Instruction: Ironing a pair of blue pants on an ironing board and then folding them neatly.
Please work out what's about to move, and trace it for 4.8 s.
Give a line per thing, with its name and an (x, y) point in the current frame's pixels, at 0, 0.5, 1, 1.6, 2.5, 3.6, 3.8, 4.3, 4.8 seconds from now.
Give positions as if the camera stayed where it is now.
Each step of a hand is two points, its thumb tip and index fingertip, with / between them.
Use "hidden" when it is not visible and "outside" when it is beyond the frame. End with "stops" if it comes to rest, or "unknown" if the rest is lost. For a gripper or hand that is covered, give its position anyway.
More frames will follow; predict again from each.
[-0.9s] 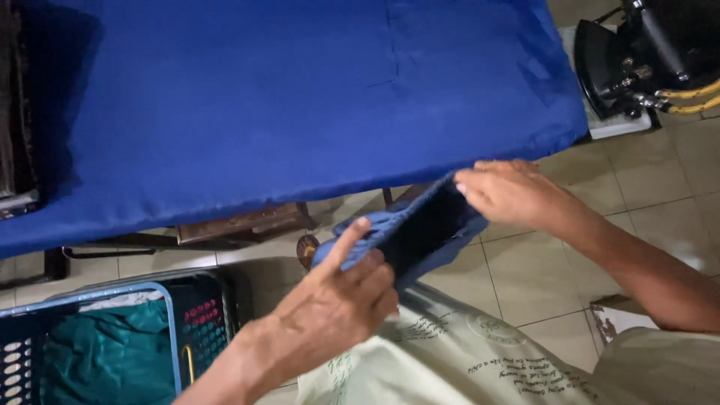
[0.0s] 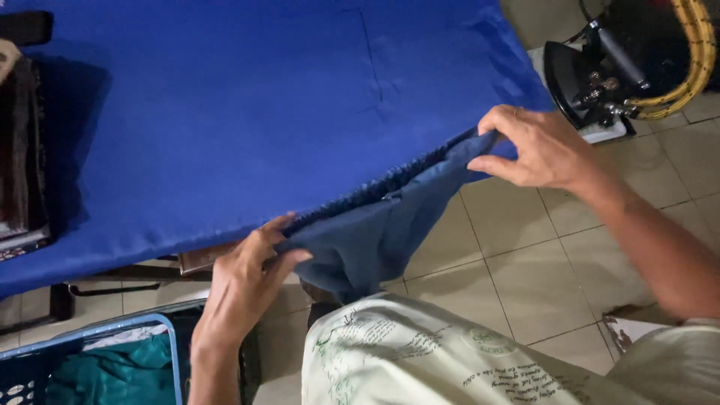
blue pants: (380, 225) (404, 204) (357, 142) (300, 137) (307, 130) (327, 139) (324, 139) (319, 131) (316, 134)
left hand: (305, 259)/(281, 233) (293, 227)/(285, 221) (110, 92)/outside (209, 31)/(189, 29) (317, 79)/(315, 45) (326, 78)/(321, 55) (315, 79)/(318, 59) (303, 41)/(296, 36) (299, 58)/(290, 41)
right hand: (475, 161)/(487, 139) (519, 121)/(525, 94) (652, 59)/(652, 44) (318, 3)/outside (456, 138)/(463, 132) (372, 87)/(375, 84) (372, 65)/(372, 63) (368, 81)/(366, 74) (368, 75)/(361, 67)

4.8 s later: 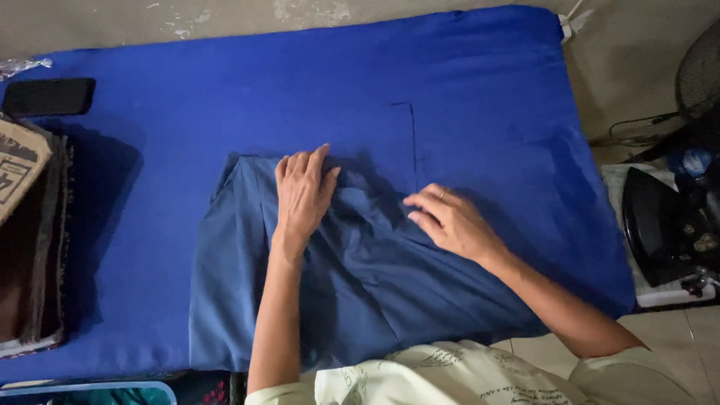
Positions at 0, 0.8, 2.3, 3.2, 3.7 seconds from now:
blue pants: (343, 270) (355, 285) outside outside outside
left hand: (338, 172)/(330, 153) (329, 229)/(334, 197) outside outside/(311, 372) outside
right hand: (411, 216)/(404, 204) (424, 239)/(428, 223) outside/(486, 394) outside outside

